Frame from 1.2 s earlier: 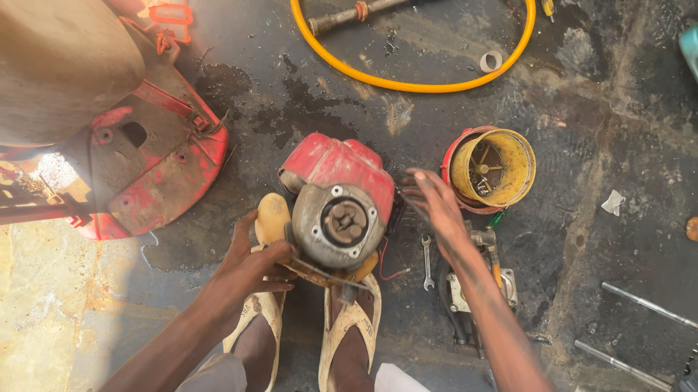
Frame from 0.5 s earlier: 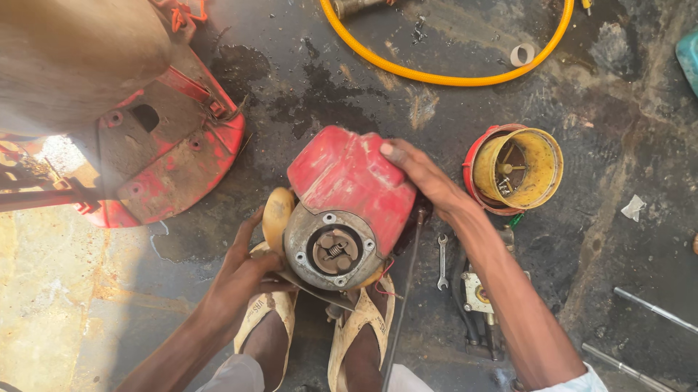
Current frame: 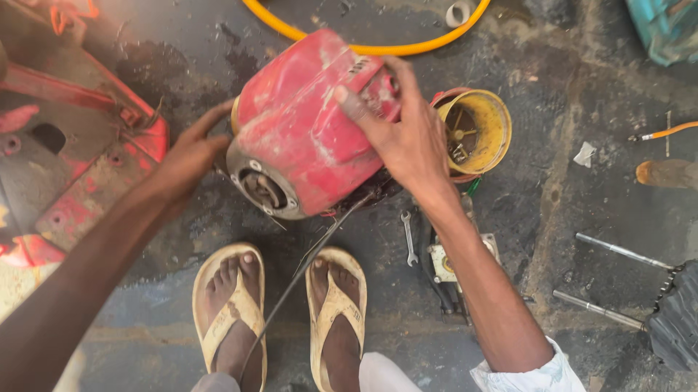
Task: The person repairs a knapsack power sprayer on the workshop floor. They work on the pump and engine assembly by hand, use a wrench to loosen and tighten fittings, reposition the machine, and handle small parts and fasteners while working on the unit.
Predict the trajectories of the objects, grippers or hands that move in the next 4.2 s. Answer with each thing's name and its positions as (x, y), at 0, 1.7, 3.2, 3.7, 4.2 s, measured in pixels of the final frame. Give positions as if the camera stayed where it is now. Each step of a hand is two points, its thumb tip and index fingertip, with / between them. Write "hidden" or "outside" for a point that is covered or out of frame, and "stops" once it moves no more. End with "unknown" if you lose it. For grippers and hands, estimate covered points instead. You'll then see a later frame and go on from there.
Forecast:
red sprayer engine: (314, 125) hidden hidden (280, 128) (280, 129)
right hand: (341, 99)/(384, 54) (335, 124)/(356, 87) (258, 209)/(274, 157) (272, 230)/(286, 170) (277, 227)/(285, 176)

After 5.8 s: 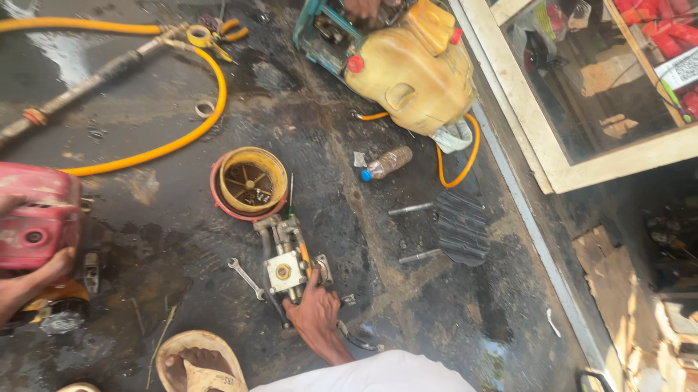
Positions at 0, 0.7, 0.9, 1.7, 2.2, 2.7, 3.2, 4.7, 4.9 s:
red sprayer engine: hidden (31, 231) (29, 233) (26, 230) (20, 230) (24, 230) (27, 233) (9, 320) (9, 320)
metal pump assembly with orange tube: (288, 270) (286, 269) (286, 269) (283, 269) (274, 254) (265, 249) stops
right hand: (282, 296)/(323, 255) (280, 297)/(320, 251) (279, 299)/(319, 248) (269, 302)/(306, 240) (240, 257)/(282, 234) (273, 257)/(270, 252) (443, 252)/(431, 236) outside outside

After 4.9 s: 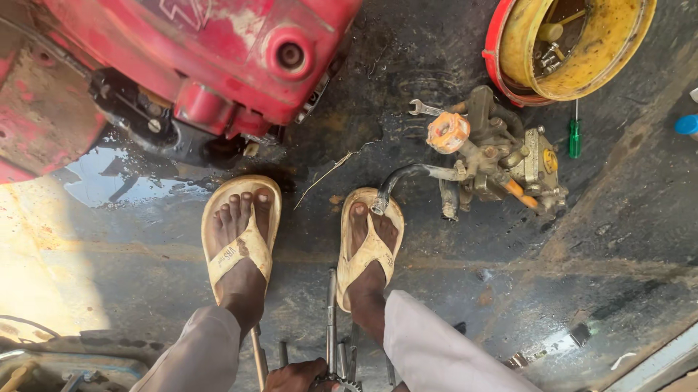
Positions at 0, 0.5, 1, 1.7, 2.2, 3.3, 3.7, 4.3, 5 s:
metal pump assembly with orange tube: (499, 161) (499, 161) (499, 161) (499, 161) (499, 161) (499, 161) (499, 161) (494, 134) (495, 135)
metal stand with sprocket top: (329, 370) (336, 376) (323, 336) (314, 345) (337, 371) (328, 356) (319, 349) (315, 331) (291, 287)
left hand: (323, 352)/(308, 342) (341, 377)/(331, 363) (332, 335)/(317, 323) (324, 333)/(307, 328) (332, 352)/(327, 351) (328, 319)/(317, 329) (319, 308)/(306, 316) (302, 291)/(292, 301) (278, 227)/(268, 240)
right hand: outside (495, 305)/(481, 284) (608, 272)/(625, 233) (392, 332)/(447, 308) (368, 258)/(407, 227) (381, 248)/(393, 233) (437, 247)/(440, 237) (511, 182)/(534, 100) (508, 175)/(543, 96)

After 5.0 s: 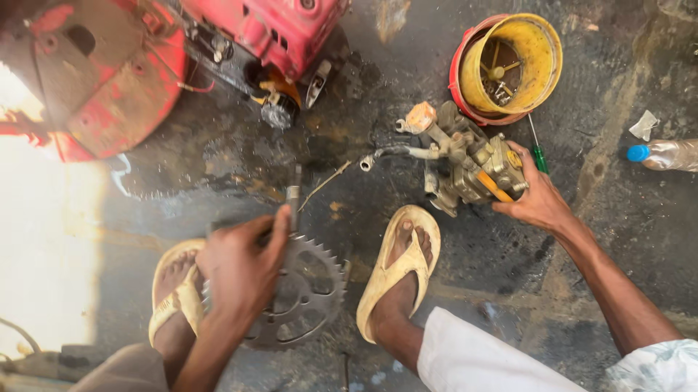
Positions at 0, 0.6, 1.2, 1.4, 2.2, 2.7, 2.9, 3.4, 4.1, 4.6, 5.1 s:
metal pump assembly with orange tube: (471, 163) (484, 183) (320, 285) (322, 257) (309, 232) (318, 225) (319, 220) (320, 199) (317, 197) (318, 195) (325, 185)
metal stand with sprocket top: (289, 292) (295, 256) (304, 204) (302, 170) (277, 156) stops
left hand: (285, 210)/(273, 231) (226, 349)/(223, 324) (256, 254)/(255, 236) (229, 190)/(251, 168) (246, 286)/(244, 174) (259, 262)/(266, 161) (258, 254)/(269, 156) (260, 240)/(269, 145) (258, 237)/(269, 153) (261, 231)/(269, 150) (267, 221)/(274, 145)
right hand: (491, 206)/(508, 139) (509, 247)/(506, 200) (410, 317)/(365, 215) (411, 291)/(372, 189) (373, 244)/(320, 161) (508, 142)/(501, 127) (447, 200)/(446, 184) (408, 217)/(411, 203) (428, 229)/(427, 215) (643, 161)/(646, 125) (357, 358)/(323, 326)

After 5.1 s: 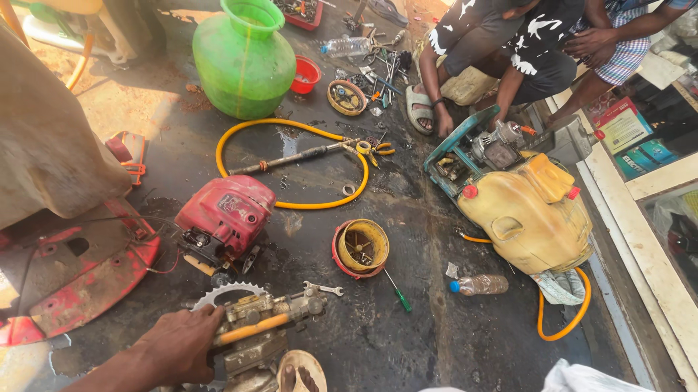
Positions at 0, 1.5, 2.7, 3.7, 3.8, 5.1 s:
metal pump assembly with orange tube: (253, 332) (259, 319) (260, 326) stops
silver open-ended wrench: (324, 289) hidden hidden (320, 360) (312, 355) (308, 346)
left hand: (205, 368)/(217, 307) (215, 368)/(217, 318) (214, 370)/(215, 325) (206, 371)/(206, 325) (206, 371)/(206, 325) (198, 374)/(209, 319)
right hand: outside outside (338, 286)/(332, 272) (320, 374)/(310, 373) (312, 368)/(302, 366) (309, 346)/(299, 352)

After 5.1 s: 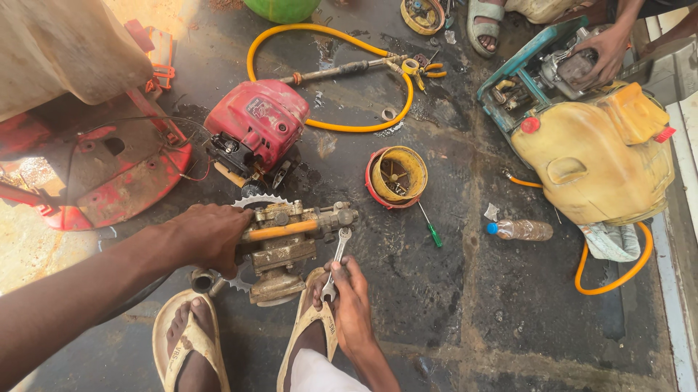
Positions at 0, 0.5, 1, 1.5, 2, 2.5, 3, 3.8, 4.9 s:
silver open-ended wrench: (336, 264) (344, 252) (373, 245) (339, 275) (328, 270) (339, 268) (357, 261) (343, 259) (325, 265)
left hand: (228, 275)/(239, 226) (232, 261)/(242, 225) (235, 256)/(249, 214) (229, 256)/(250, 210) (229, 258)/(245, 218) (229, 260)/(251, 212) (234, 257)/(244, 224) (233, 231)/(250, 213) (234, 258)/(245, 220)
right hand: (337, 263)/(326, 268) (350, 242)/(336, 268) (376, 239)/(381, 262) (342, 268)/(331, 269) (337, 259)/(323, 265) (343, 248)/(335, 255) (352, 255)/(350, 256) (330, 257)/(328, 245) (329, 264)/(331, 257)

